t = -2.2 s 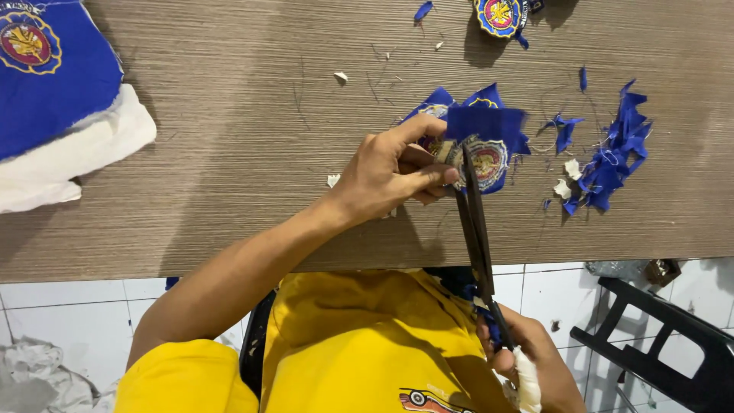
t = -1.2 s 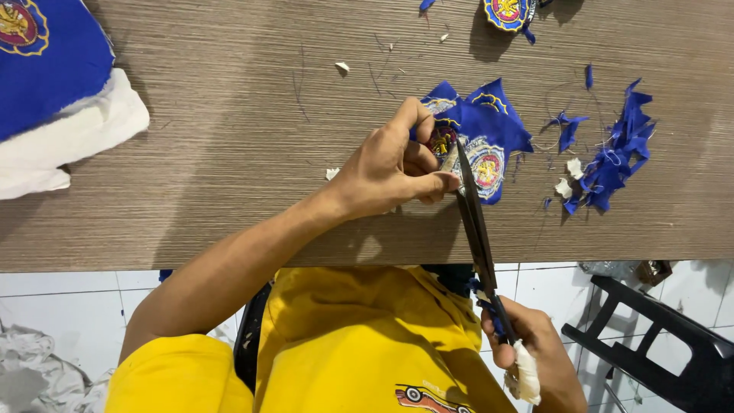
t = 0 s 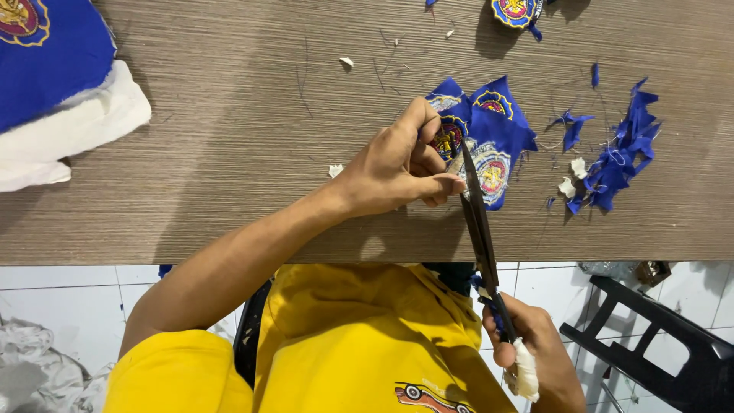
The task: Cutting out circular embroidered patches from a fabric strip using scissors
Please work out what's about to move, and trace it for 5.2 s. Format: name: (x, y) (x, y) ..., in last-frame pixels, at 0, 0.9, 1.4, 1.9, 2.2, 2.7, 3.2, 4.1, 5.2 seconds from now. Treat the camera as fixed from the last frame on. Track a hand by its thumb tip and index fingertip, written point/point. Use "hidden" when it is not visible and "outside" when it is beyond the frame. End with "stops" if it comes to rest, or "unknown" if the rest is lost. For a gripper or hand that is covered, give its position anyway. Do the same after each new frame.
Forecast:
large black scissors with wrapped handles: (486, 270) (476, 254) (478, 259) (479, 258) (480, 253) (481, 249) (480, 247) (485, 251) (486, 249)
round embroidered patch on blue fabric: (461, 158) (471, 132) (465, 137) (464, 142) (464, 143) (468, 147) (468, 147) (463, 183) (458, 180)
left hand: (462, 190)/(421, 145) (460, 172)/(449, 168) (465, 182)/(444, 176) (474, 186)/(467, 167) (477, 186)/(473, 163) (478, 188)/(467, 177) (477, 186)/(468, 182) (475, 184)/(470, 161) (471, 181)/(468, 157)
right hand: (506, 347)/(493, 332) (485, 338)/(464, 318) (495, 336)/(468, 322) (502, 345)/(466, 320) (499, 343)/(457, 320) (495, 342)/(455, 312) (485, 326)/(458, 310) (497, 334)/(466, 306) (486, 330)/(469, 308)

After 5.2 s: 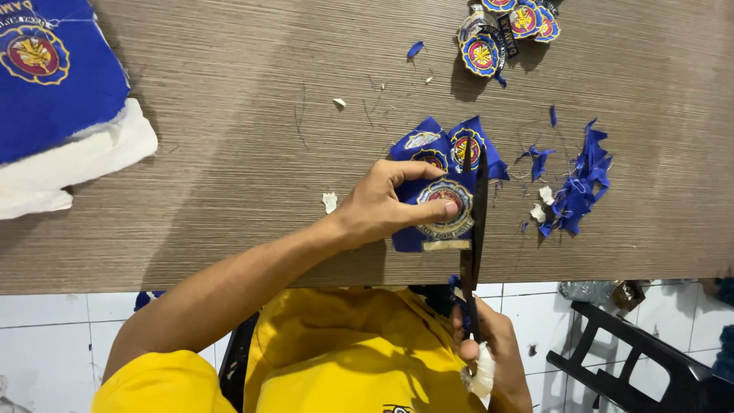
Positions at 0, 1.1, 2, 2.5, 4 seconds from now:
round embroidered patch on blue fabric: (442, 209) (433, 212) (432, 213) (442, 215) (438, 188)
left hand: (452, 209)/(449, 188) (448, 203)/(441, 189) (448, 202)/(441, 193) (455, 204)/(454, 202) (450, 202)/(454, 177)
right hand: (473, 348)/(456, 330) (491, 360)/(455, 330) (482, 347)/(452, 324) (472, 339)/(447, 318) (485, 364)/(463, 337)

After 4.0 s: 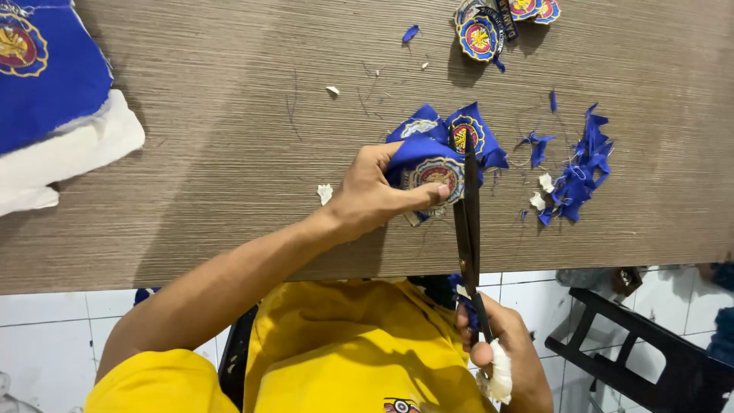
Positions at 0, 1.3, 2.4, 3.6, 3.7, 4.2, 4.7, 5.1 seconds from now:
round embroidered patch on blue fabric: (436, 177) (437, 187) (432, 189) (436, 201) (435, 201) (426, 208) (427, 213) (429, 213)
left hand: (449, 191)/(452, 165) (454, 199)/(452, 185) (442, 208)/(448, 191) (450, 209)/(445, 206) (449, 208)/(448, 205) (436, 214)/(422, 217) (439, 210)/(432, 211) (444, 212)/(439, 214)
right hand: (486, 353)/(463, 326) (485, 347)/(455, 315) (482, 347)/(463, 328) (475, 337)/(457, 317) (473, 336)/(457, 317) (480, 352)/(466, 331) (486, 358)/(465, 330) (492, 357)/(463, 324)

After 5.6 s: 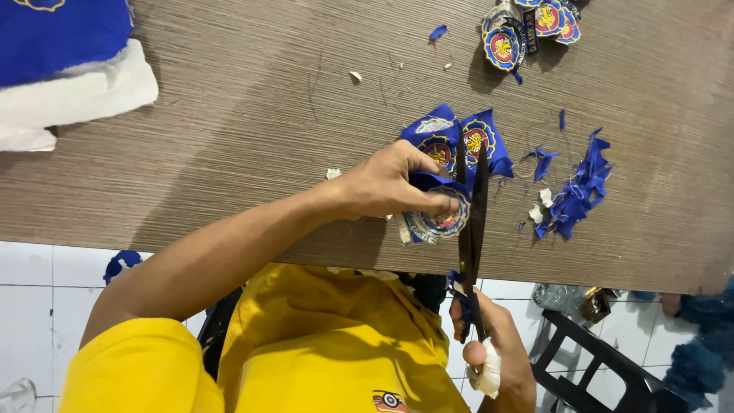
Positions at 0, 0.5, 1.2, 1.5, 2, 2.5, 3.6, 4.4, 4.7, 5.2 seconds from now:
large black scissors with wrapped handles: (469, 267) (468, 262) (490, 254) (493, 261) (484, 262) (474, 275) (474, 270) (473, 265) (471, 265) (471, 260)
round embroidered patch on blue fabric: (438, 209) (439, 205) (455, 169) (445, 142) (447, 143) (454, 166) (452, 171) (448, 171) (448, 170) (451, 182)
left hand: (457, 207)/(435, 211) (456, 203)/(434, 207) (458, 192)/(460, 140) (455, 164)/(452, 112) (453, 147)/(448, 143) (462, 187)/(453, 174) (464, 189)/(457, 171) (455, 189)/(448, 175) (460, 187)/(448, 174) (463, 197)/(460, 179)
right hand: (483, 353)/(453, 323) (477, 345)/(454, 319) (479, 327)/(455, 294) (483, 336)/(452, 295) (479, 334)/(448, 307) (498, 351)/(454, 324) (498, 351)/(458, 331) (487, 347)/(454, 326) (483, 345)/(455, 326) (484, 343)/(451, 316)

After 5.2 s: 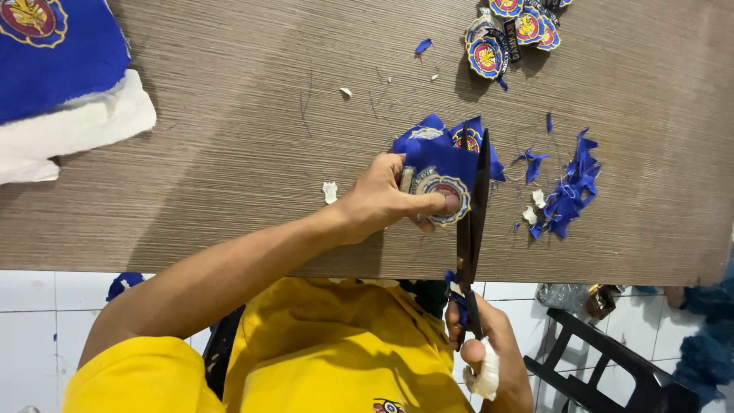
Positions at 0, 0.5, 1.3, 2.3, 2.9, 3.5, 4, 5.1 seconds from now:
round embroidered patch on blue fabric: (443, 192) (442, 187) (437, 187) (447, 196) (438, 194) (436, 203) stops
left hand: (454, 205)/(452, 188) (453, 203)/(449, 192) (445, 200)/(429, 199) (453, 208)/(453, 204) (439, 207)/(428, 207) (446, 212)/(424, 213) (452, 213)/(446, 215) (449, 224)/(447, 210)
right hand: (483, 347)/(451, 322) (476, 342)/(450, 322) (470, 348)/(460, 334) (474, 338)/(450, 320) (471, 347)/(454, 329) (473, 354)/(449, 326) (466, 340)/(444, 317) (465, 338)/(450, 318)

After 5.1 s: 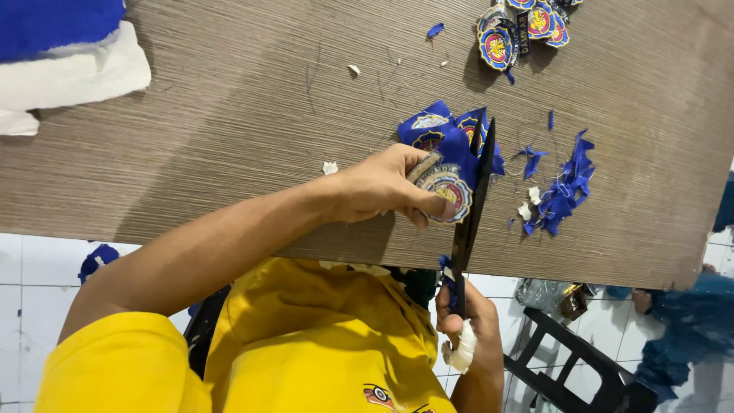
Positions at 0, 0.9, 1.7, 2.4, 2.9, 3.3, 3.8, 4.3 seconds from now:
round embroidered patch on blue fabric: (445, 190) (456, 167) (452, 171) stops
left hand: (451, 211)/(449, 197) (460, 182)/(457, 161) (454, 188)/(439, 163) (454, 185)/(444, 163) (458, 191)/(459, 180) (458, 188)/(456, 180) (451, 189)/(456, 171) (457, 185)/(450, 191)
right hand: (458, 325)/(442, 307) (484, 342)/(448, 315) (479, 342)/(440, 311) (478, 333)/(439, 311) (474, 324)/(437, 299) (471, 325)/(441, 299) (481, 331)/(448, 310) (488, 331)/(446, 308)

